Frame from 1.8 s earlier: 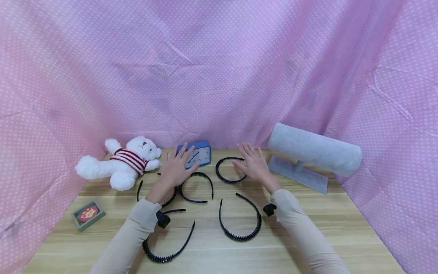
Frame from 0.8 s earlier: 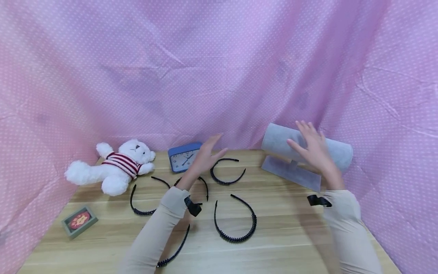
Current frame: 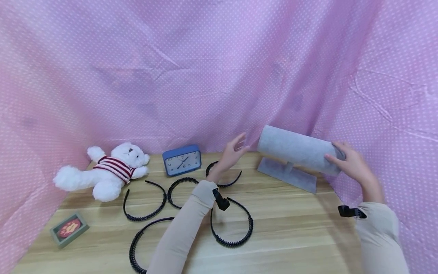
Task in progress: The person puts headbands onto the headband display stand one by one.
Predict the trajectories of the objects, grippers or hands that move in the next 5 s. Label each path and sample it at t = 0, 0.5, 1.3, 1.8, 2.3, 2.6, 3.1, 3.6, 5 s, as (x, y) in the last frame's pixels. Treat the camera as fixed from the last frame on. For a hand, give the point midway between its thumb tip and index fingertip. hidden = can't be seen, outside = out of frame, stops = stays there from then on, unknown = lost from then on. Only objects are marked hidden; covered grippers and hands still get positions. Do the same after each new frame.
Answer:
grey headband display stand: (298, 152) (298, 151) (289, 150) (283, 153) stops
left hand: (247, 140) (257, 143) (253, 145) (248, 151) (245, 151) (245, 151) (235, 152) (216, 168) (212, 182)
right hand: (332, 148) (331, 147) (320, 141) (312, 142) stops

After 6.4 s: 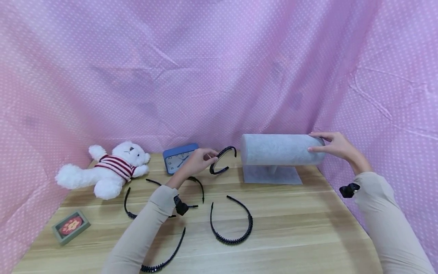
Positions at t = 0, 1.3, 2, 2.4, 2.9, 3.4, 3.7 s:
black toothed headband: (217, 158) (242, 143) (246, 147) (247, 147) (250, 148) (255, 148) (258, 148)
left hand: (217, 158) (241, 142) (246, 141) (246, 146) (250, 147) (254, 147) (258, 147)

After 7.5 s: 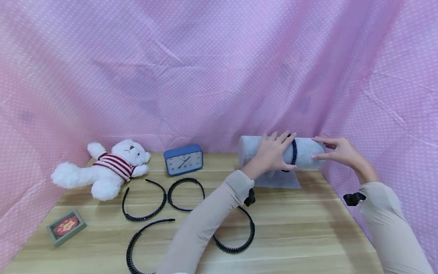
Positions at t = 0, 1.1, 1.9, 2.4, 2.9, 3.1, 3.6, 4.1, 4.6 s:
black toothed headband: (235, 250) (235, 250) (235, 249) (239, 246) (242, 238) (243, 238) (245, 232) (236, 216) (233, 211)
left hand: (296, 150) (230, 210) (218, 246) (226, 248) (229, 238) (229, 239) (229, 232) (231, 221) (225, 215)

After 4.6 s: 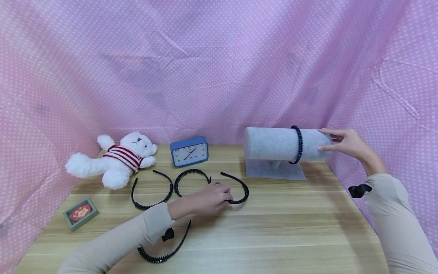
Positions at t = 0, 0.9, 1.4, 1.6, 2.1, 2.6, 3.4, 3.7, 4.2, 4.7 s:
black toothed headband: (237, 202) (226, 173) (214, 154) (213, 151) (217, 145) (233, 136) (252, 141) (253, 141) stops
left hand: (230, 206) (216, 174) (207, 159) (206, 156) (213, 150) (230, 141) (250, 143) (250, 145) (251, 143) (253, 137)

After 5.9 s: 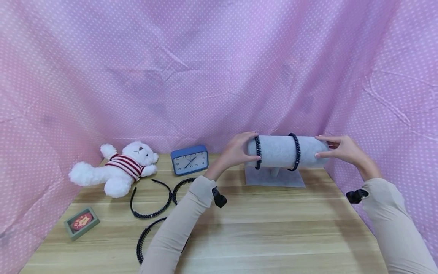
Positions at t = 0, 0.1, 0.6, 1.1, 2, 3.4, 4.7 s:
black toothed headband: (258, 150) (259, 150) (268, 151) (273, 151) (282, 151) (285, 151) (291, 151)
left hand: (258, 147) (260, 147) (268, 147) (274, 146) (283, 147) (287, 145) (293, 146)

